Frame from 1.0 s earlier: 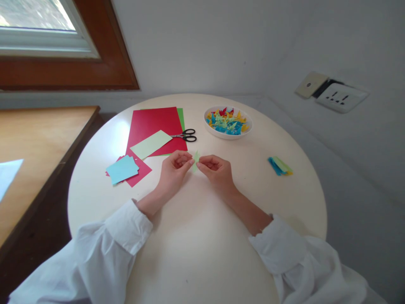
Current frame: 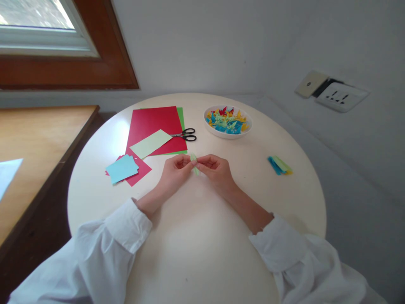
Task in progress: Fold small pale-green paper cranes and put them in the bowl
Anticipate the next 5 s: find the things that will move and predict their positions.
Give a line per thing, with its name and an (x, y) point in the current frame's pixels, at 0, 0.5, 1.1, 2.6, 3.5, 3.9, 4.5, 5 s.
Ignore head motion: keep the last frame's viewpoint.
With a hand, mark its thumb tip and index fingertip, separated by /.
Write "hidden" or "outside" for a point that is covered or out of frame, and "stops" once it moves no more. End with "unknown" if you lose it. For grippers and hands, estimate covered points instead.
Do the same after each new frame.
left hand: (197, 161)/(194, 165) (197, 160)/(195, 165) (197, 159)/(194, 164) (190, 157)/(188, 160) (192, 156)/(199, 158) (180, 146)/(193, 152) (198, 162)/(205, 169) (192, 156)/(206, 159)
right hand: (194, 165)/(196, 163) (191, 168)/(193, 171) (190, 169)/(194, 174) (189, 172)/(194, 176) (189, 171)/(196, 180) stops

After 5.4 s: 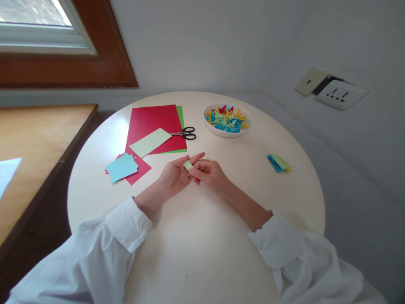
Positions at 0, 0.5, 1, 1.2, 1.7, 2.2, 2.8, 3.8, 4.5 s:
left hand: (190, 156)/(206, 155) (180, 146)/(199, 145) (190, 155)/(206, 157) (190, 156)/(205, 158) (182, 148)/(203, 156) (188, 154)/(205, 158) (195, 156)/(195, 164) (194, 157)/(186, 151) (194, 156)/(196, 156)
right hand: (187, 170)/(195, 179) (188, 171)/(195, 180) (188, 171)/(195, 179) (187, 172)/(194, 180) (189, 171)/(195, 180) (187, 172)/(194, 179) (188, 166)/(195, 174) (195, 165)/(196, 161) (196, 163)/(195, 161)

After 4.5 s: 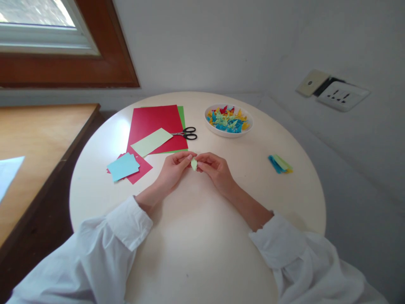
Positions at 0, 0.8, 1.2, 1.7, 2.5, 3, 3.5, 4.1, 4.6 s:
right hand: (197, 163)/(196, 161) (199, 163)/(197, 161) (200, 160)/(199, 158) (198, 162)/(197, 159) (196, 161)/(199, 162) (196, 160)/(200, 163) (195, 161)/(201, 163) (194, 163)/(203, 162) (190, 167)/(198, 165)

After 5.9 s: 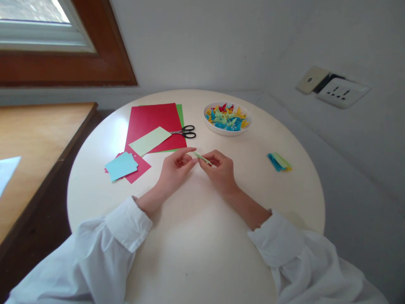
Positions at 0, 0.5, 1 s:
left hand: (199, 159)/(197, 151) (196, 160)/(197, 160) (197, 158)/(194, 160)

